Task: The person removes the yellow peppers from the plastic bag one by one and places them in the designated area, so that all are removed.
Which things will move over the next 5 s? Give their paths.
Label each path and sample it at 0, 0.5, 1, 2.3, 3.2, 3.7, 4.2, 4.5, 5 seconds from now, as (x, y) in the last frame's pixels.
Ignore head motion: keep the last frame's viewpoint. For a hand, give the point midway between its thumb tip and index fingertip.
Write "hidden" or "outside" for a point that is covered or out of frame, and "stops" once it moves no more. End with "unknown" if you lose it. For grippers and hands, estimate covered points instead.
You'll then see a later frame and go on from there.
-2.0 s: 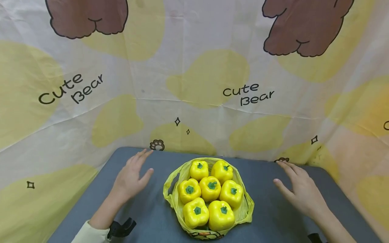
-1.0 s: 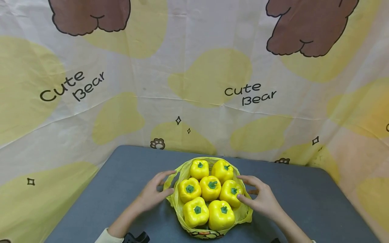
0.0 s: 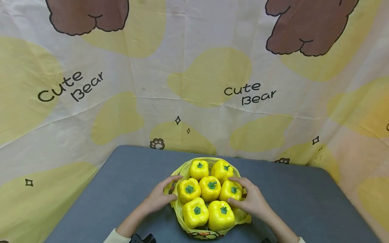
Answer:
yellow bell pepper: (232, 192) (232, 191) (241, 183) (259, 178) stops
right hand: (225, 190) (226, 188) (236, 180) (256, 172) (260, 170) (258, 172) (243, 183) (235, 190) (221, 202)

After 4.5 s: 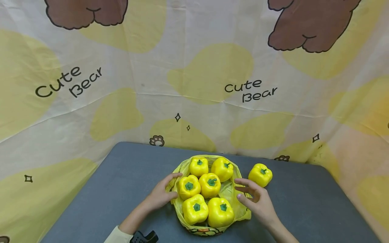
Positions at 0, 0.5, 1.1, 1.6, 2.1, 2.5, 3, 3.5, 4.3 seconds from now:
yellow bell pepper: (220, 212) (220, 212) (221, 212) (221, 212) (224, 207) (227, 203) (243, 190) (263, 183) (287, 183)
right hand: (235, 187) (221, 199) (215, 206) (214, 206) (217, 202) (220, 198) (236, 184) (258, 176) (282, 175)

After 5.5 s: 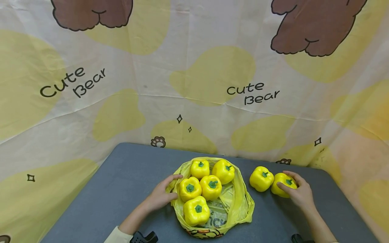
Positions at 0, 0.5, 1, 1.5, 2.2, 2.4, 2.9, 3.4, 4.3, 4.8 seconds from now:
right hand: (279, 178) (279, 177) (283, 176) (280, 173) (252, 180) (246, 182) (227, 190) (210, 201) (197, 208) (196, 209)

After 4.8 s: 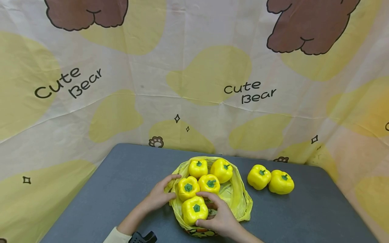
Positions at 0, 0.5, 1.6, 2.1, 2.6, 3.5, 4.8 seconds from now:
yellow bell pepper: (195, 211) (196, 210) (214, 197) (230, 188) (246, 180) (285, 172) (308, 182)
right hand: (194, 208) (195, 208) (215, 193) (230, 184) (247, 176) (286, 168) (311, 174)

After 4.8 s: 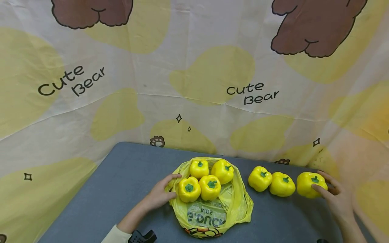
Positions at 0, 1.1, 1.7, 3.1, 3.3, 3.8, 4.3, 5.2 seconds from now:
yellow bell pepper: (311, 185) (303, 190) stops
right hand: (312, 177) (307, 182) (308, 181) (283, 167) (273, 166) (249, 169) (233, 171) (225, 172)

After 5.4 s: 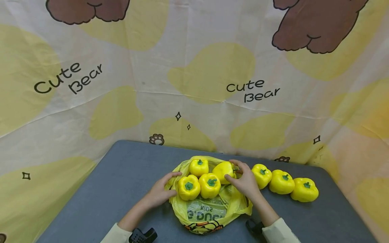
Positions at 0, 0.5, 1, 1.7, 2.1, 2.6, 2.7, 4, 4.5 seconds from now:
yellow bell pepper: (223, 172) (223, 172) (223, 173) (226, 174) (225, 174) (226, 174) (226, 174) (252, 188) (261, 195)
right hand: (226, 169) (225, 171) (225, 171) (227, 172) (226, 171) (226, 171) (226, 171) (252, 186) (260, 194)

